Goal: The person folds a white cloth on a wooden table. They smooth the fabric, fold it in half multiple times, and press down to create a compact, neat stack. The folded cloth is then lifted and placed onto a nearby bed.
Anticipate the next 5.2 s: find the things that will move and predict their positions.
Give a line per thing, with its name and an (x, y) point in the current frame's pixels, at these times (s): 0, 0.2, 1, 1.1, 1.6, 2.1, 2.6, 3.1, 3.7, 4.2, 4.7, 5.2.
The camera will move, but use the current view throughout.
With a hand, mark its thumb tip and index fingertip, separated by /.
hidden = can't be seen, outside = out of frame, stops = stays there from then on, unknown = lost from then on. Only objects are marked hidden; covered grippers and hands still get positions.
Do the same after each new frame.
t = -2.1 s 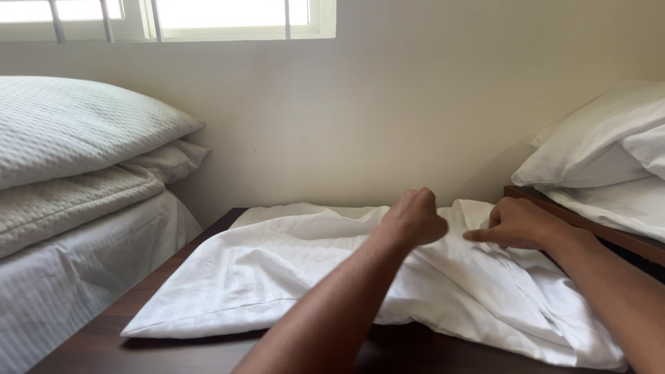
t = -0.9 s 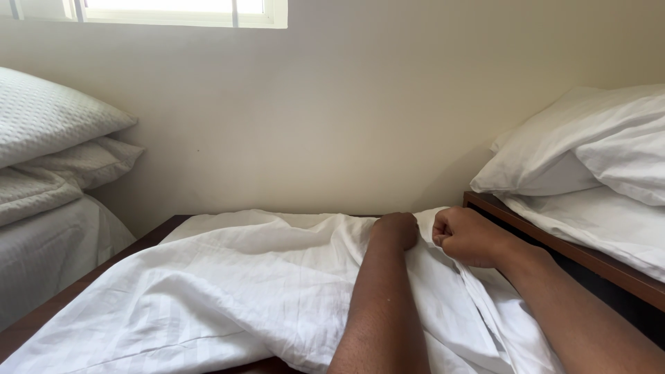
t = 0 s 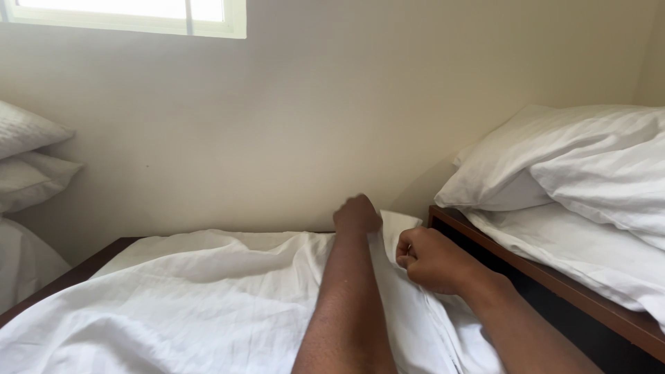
white cloth pillowcase: (270, 312) (275, 310) (258, 302) (262, 303) (250, 291) (268, 310) (270, 307) (281, 304) (276, 305) (279, 305) (279, 311) (273, 313)
left hand: (371, 220)/(365, 210) (366, 198)/(364, 196) (370, 216)/(370, 208) (372, 221)/(375, 212) (399, 278)/(395, 269) (455, 319)/(428, 319) (483, 350)/(440, 328) (474, 336)/(450, 323) (509, 359)/(475, 365) (489, 348)/(473, 331) (489, 346)/(465, 330) (504, 342)/(480, 348)
right hand: (401, 261)/(402, 263) (400, 269)/(401, 271) (386, 295)/(428, 298) (389, 298)/(425, 300) (420, 260)/(428, 260) (404, 241)/(435, 254) (409, 284)/(430, 281) (410, 251)/(431, 265) (416, 294)/(439, 293) (431, 299)/(458, 288) (443, 263)/(450, 262) (425, 255)/(438, 256)

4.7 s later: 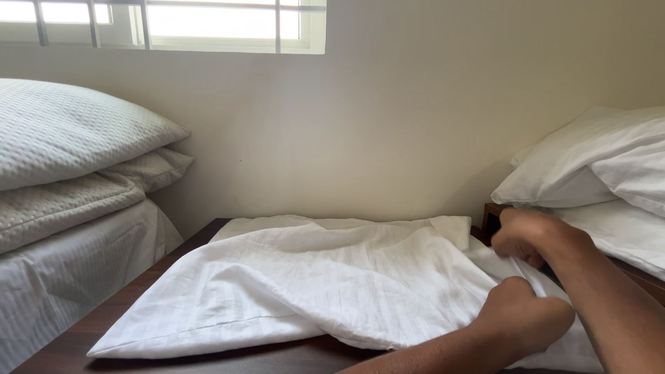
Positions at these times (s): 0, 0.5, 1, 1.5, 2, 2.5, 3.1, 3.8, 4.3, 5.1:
white cloth pillowcase: (351, 283) (348, 282) (351, 278) (349, 276) (342, 272) (335, 270) (331, 270) (375, 269) (369, 268) (378, 263)
left hand: (554, 317)/(529, 310) (568, 310)/(544, 318) (551, 293)/(533, 298) (549, 320)/(511, 307) (519, 312)/(500, 314) (476, 251)/(464, 256) (475, 260)/(443, 262) (359, 275)/(361, 262) (332, 317)/(314, 293) (318, 254)/(316, 255)
right hand: (506, 250)/(513, 251) (488, 243)/(501, 244) (475, 266)/(473, 273) (496, 265)/(501, 268) (487, 230)/(479, 235) (461, 196)/(487, 242) (474, 251)/(479, 250) (503, 259)/(497, 257) (506, 259)/(500, 259) (505, 252)/(498, 252)

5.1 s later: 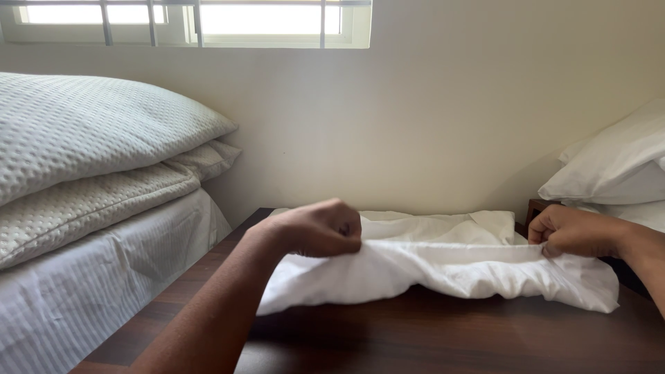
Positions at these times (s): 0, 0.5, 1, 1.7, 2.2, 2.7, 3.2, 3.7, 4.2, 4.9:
white cloth pillowcase: (410, 262) (421, 252) (415, 248) (414, 213) (419, 222) (416, 268) (408, 257) (401, 255) (402, 256) (406, 269)
left hand: (353, 250)/(350, 251) (322, 260)/(328, 232) (243, 203)/(256, 193) (223, 154)/(233, 170) (226, 153)/(232, 164) (251, 218)/(250, 226) (249, 209)/(228, 220) (235, 233)/(232, 234) (239, 235)/(238, 241) (249, 215)/(247, 221)
right hand: (546, 256)/(538, 255) (559, 201)/(551, 196) (563, 226)/(570, 215) (592, 179)/(583, 184) (600, 170)/(578, 184) (588, 207)/(567, 211) (566, 225)/(582, 243) (567, 219)/(568, 226) (556, 258)/(562, 264) (558, 236)/(567, 247)

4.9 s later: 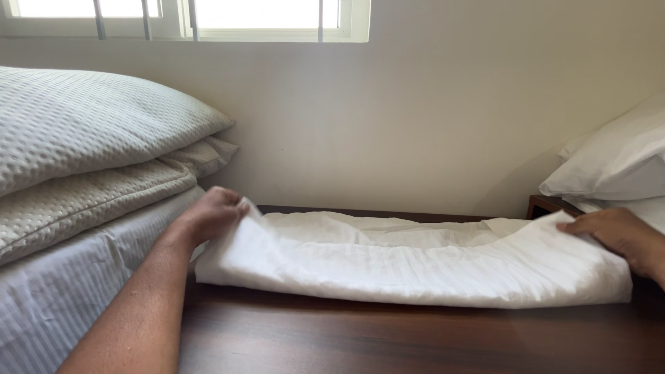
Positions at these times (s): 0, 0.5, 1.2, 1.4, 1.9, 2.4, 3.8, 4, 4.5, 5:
white cloth pillowcase: (407, 263) (404, 255) (414, 271) (413, 271) (412, 262) (410, 266) (412, 270) (415, 277) (417, 280) (415, 274)
left hand: (248, 209)/(246, 216) (243, 222)/(224, 222) (246, 246)/(226, 240) (248, 235)/(242, 240) (253, 206)/(242, 214) (250, 240)/(237, 242) (243, 240)/(238, 246) (237, 247)/(233, 253) (253, 211)/(252, 217) (239, 239)/(243, 241)
right hand: (560, 228)/(568, 239) (555, 234)/(572, 249) (570, 258)/(590, 260) (565, 248)/(585, 256) (563, 232)/(575, 246) (576, 259)/(575, 260) (566, 245)/(577, 245) (578, 254)/(586, 254) (571, 215)/(582, 224) (559, 250)/(572, 252)

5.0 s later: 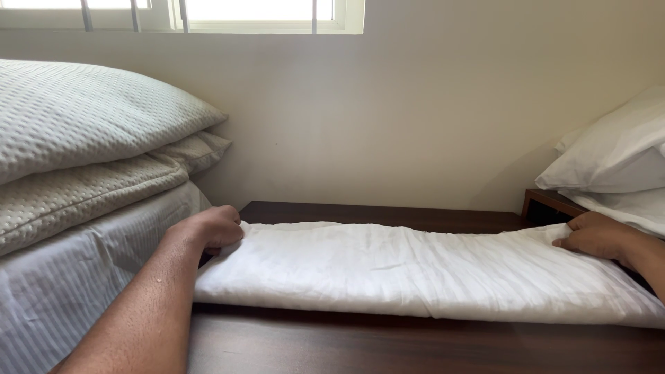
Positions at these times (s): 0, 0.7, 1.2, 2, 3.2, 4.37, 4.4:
white cloth pillowcase: (410, 270) (410, 285) (414, 274) (409, 277) (410, 268) (387, 260) (386, 260)
left hand: (233, 237)/(237, 238) (244, 210)/(245, 214) (250, 215)/(244, 218) (387, 261)/(378, 270) (390, 258)/(392, 236) (368, 248)/(364, 231) (368, 248)/(364, 231)
right hand: (552, 244)/(565, 246) (561, 212)/(563, 223) (552, 238)/(572, 243) (403, 261)/(405, 238) (497, 249)/(501, 231) (512, 234)/(526, 216) (510, 229)/(523, 209)

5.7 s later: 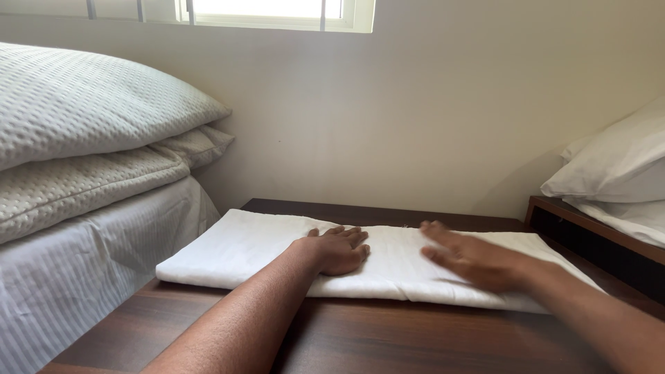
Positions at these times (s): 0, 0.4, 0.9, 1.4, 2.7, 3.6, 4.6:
white cloth pillowcase: (384, 262) (385, 257) (389, 256) (387, 256) (399, 251) (397, 250) (413, 255)
left hand: (369, 250)/(365, 233) (366, 245)/(352, 239) (404, 266)/(386, 241) (409, 273)/(383, 240) (405, 264)/(388, 240) (403, 264)/(386, 239) (432, 277)/(411, 248)
right hand: (428, 250)/(429, 225) (399, 268)/(408, 241) (399, 257)/(389, 233) (400, 265)/(400, 243) (521, 253)/(536, 239) (442, 257)/(443, 235) (422, 254)/(421, 232)

